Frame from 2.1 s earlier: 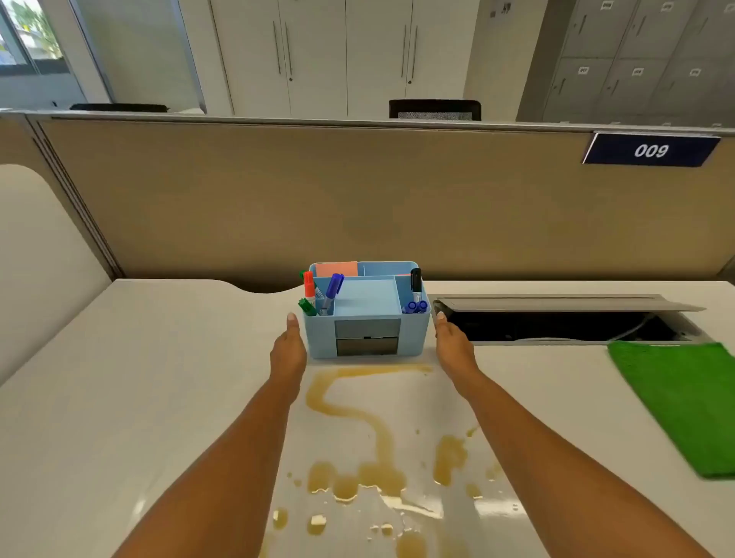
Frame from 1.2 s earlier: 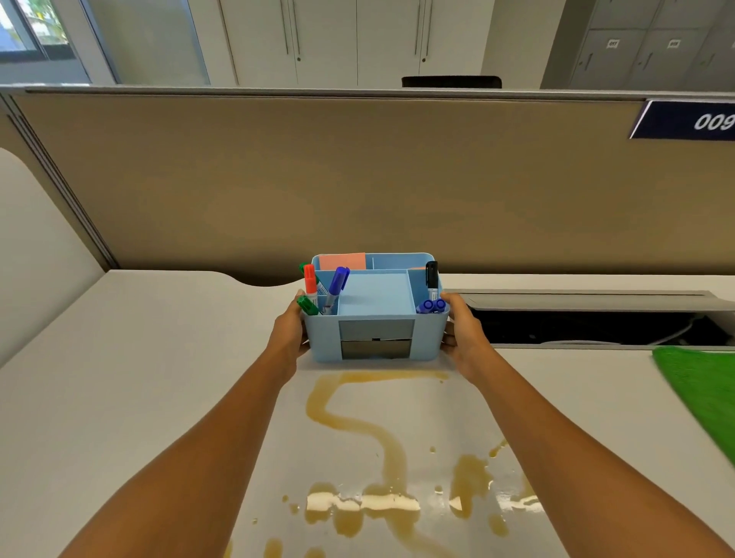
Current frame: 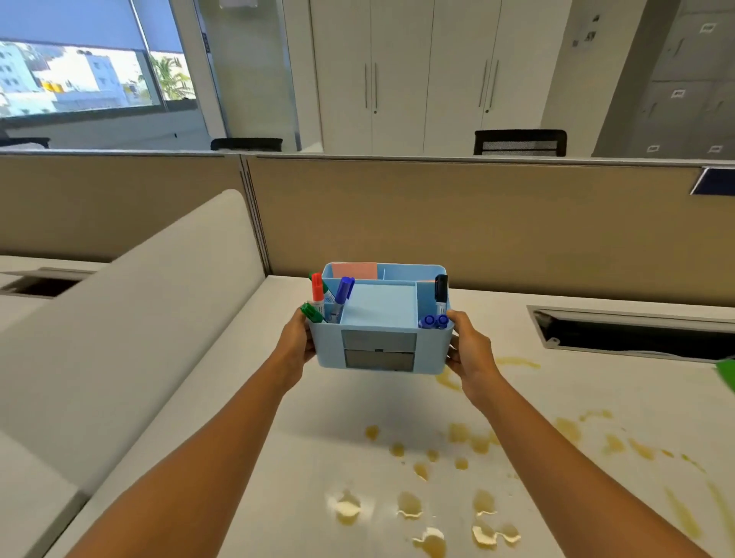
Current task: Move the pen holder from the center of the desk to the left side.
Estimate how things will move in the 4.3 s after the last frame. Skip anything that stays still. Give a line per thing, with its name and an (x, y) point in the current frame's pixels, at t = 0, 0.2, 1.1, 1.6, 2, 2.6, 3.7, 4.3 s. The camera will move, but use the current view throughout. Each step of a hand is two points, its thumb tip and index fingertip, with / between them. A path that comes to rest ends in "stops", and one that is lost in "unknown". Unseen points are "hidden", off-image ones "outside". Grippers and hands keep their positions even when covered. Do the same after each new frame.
light blue pen holder with markers: (380, 319) (331, 340) (250, 388) (253, 387) (248, 388) (245, 389) (186, 384) (174, 384)
left hand: (304, 307)/(322, 308) (258, 327)/(278, 327) (188, 375)/(206, 377) (189, 375)/(212, 375) (171, 337)/(158, 318) (282, 392)/(275, 361) (219, 382)/(229, 357) (186, 390)/(217, 354)
right hand: (446, 313)/(436, 318) (398, 334)/(390, 339) (320, 388)/(317, 386) (320, 385)/(315, 386) (319, 383)/(304, 381) (327, 383)/(322, 379) (269, 377)/(259, 374) (259, 376)/(252, 373)

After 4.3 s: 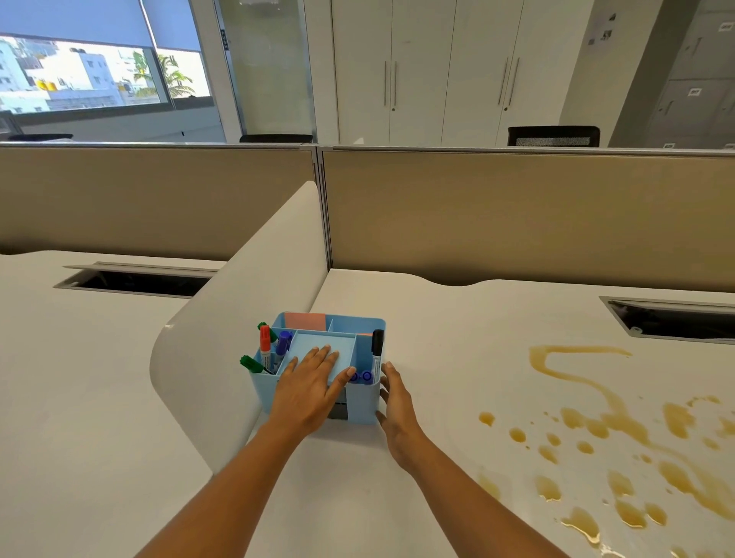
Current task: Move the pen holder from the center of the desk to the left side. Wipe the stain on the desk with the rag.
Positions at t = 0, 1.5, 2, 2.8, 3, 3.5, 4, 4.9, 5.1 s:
folded green rag: hidden outside outside outside outside outside outside outside (722, 396)
left hand: (347, 374)/(333, 342) (658, 438)/(636, 414) outside outside outside (668, 377)/(651, 362) (665, 388)/(646, 372) (658, 377)/(637, 358) (607, 360)/(586, 343)
right hand: (384, 363)/(373, 360) (675, 429)/(662, 408) outside outside outside outside outside (690, 387)/(694, 364) (674, 381)/(678, 359)

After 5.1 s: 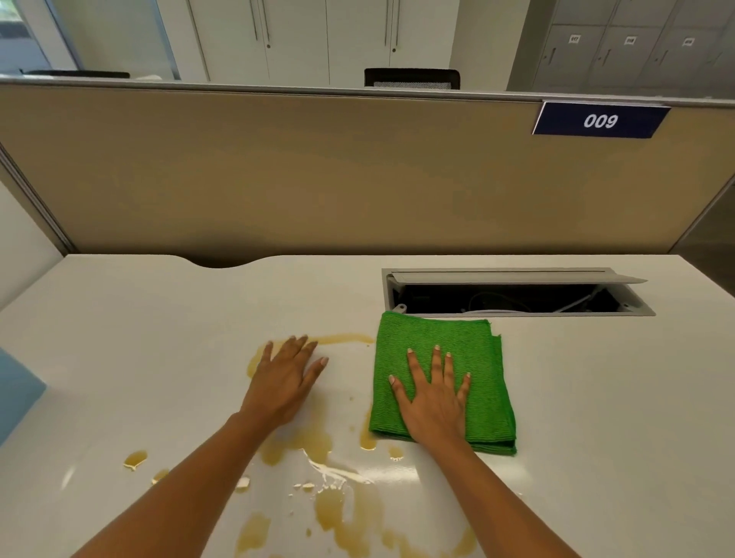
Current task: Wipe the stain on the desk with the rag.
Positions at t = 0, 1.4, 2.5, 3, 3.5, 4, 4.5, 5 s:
folded green rag: (442, 383) (383, 364) (293, 369) (290, 370) (284, 373) (263, 395) (260, 395) (245, 400)
left hand: (320, 358)/(316, 336) (210, 350)/(213, 343) (194, 349)/(208, 339) (146, 378)/(168, 360) (145, 375)/(169, 360) (132, 383)/(157, 365) (120, 409)/(135, 376) (104, 406)/(126, 378)
right hand: (392, 374)/(412, 344) (336, 355)/(356, 325) (245, 361)/(268, 334) (255, 382)/(249, 350) (242, 369)/(254, 338) (224, 372)/(259, 345) (220, 385)/(231, 349) (202, 384)/(220, 350)

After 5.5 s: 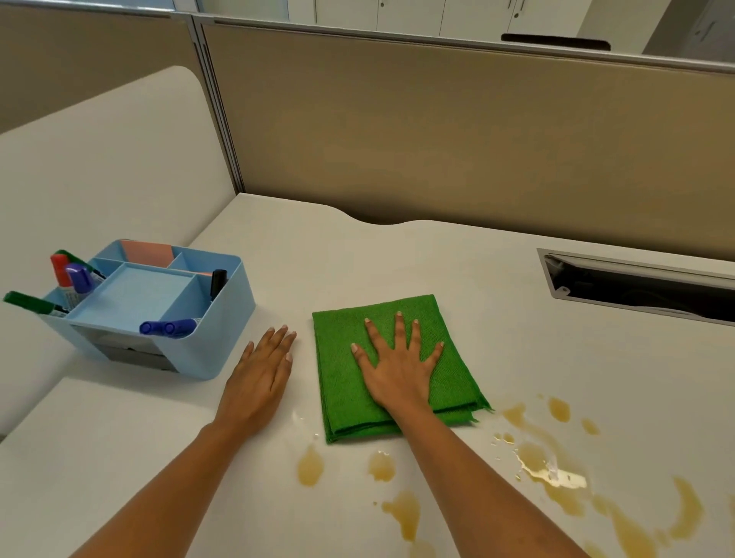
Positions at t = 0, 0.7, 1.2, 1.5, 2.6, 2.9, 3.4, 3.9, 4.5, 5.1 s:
folded green rag: (393, 367) (354, 421) (372, 454) (386, 456) (458, 409) (478, 412) (403, 431) (402, 494) (522, 529) (511, 534)
left hand: (285, 354)/(293, 327) (260, 385)/(261, 352) (262, 390)/(261, 355) (263, 390)/(261, 356) (264, 390)/(260, 358) (262, 392)/(261, 361) (267, 407)/(266, 371) (271, 473)/(262, 418) (288, 517)/(272, 451) (288, 501)/(276, 451)
right hand: (354, 344)/(371, 314) (293, 409)/(329, 357) (311, 448)/(338, 381) (328, 445)/(354, 382) (396, 402)/(394, 366) (417, 400)/(418, 364) (342, 435)/(334, 397) (336, 514)/(318, 469) (455, 537)/(437, 492) (435, 523)/(425, 469)

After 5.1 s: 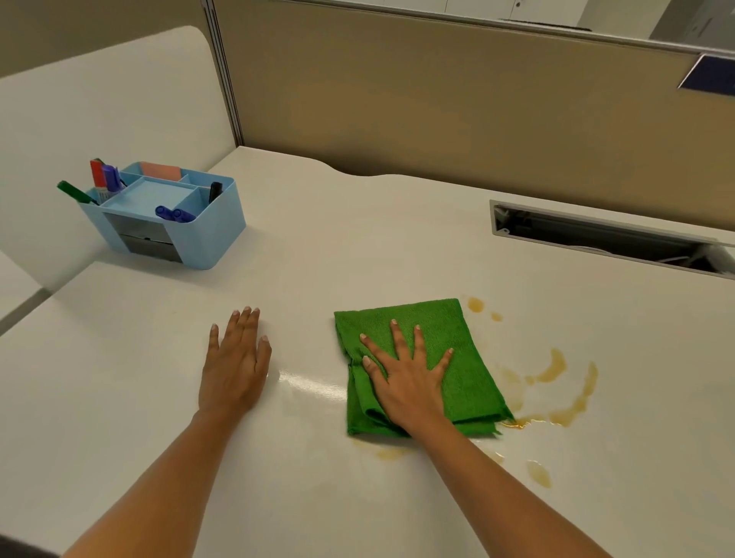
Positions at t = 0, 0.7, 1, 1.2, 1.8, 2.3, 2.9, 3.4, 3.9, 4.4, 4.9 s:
folded green rag: (418, 368) (380, 416) (379, 413) (378, 389) (438, 317) (488, 337) (486, 361) (485, 365) (441, 382) (406, 429) (458, 467)
left hand: (259, 336)/(253, 308) (259, 339)/(253, 311) (259, 340)/(255, 309) (259, 340)/(255, 309) (260, 338)/(256, 307) (259, 338)/(255, 307) (269, 348)/(262, 316) (302, 379)/(288, 338) (300, 374)/(288, 337) (304, 376)/(292, 341) (305, 385)/(294, 349)
right hand: (363, 357)/(363, 328) (324, 425)/(312, 385) (323, 420)/(311, 383) (325, 394)/(314, 361) (393, 309)/(389, 287) (440, 318)/(441, 295) (432, 341)/(439, 313) (427, 350)/(436, 318) (377, 376)/(386, 337) (337, 443)/(343, 385) (397, 493)/(389, 430)

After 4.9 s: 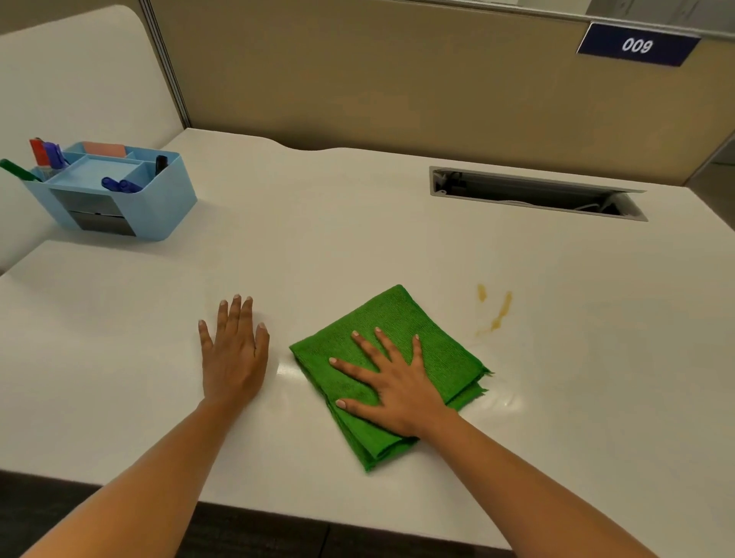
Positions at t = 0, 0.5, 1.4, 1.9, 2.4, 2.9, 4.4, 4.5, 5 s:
folded green rag: (388, 374) (451, 358) (471, 325) (474, 308) (461, 284) (436, 273) (344, 287) stops
left hand: (256, 325)/(245, 296) (269, 336)/(256, 306) (273, 334)/(258, 303) (274, 334)/(257, 304) (274, 334)/(256, 304) (275, 334)/(257, 303) (282, 334)/(271, 300) stops
right hand: (338, 398)/(330, 352) (406, 381)/(395, 340) (449, 311)/(491, 299) (447, 291)/(498, 278) (433, 276)/(471, 250) (408, 272)/(422, 239) (310, 282)/(334, 255) (312, 282)/(334, 255) (322, 289)/(337, 264)

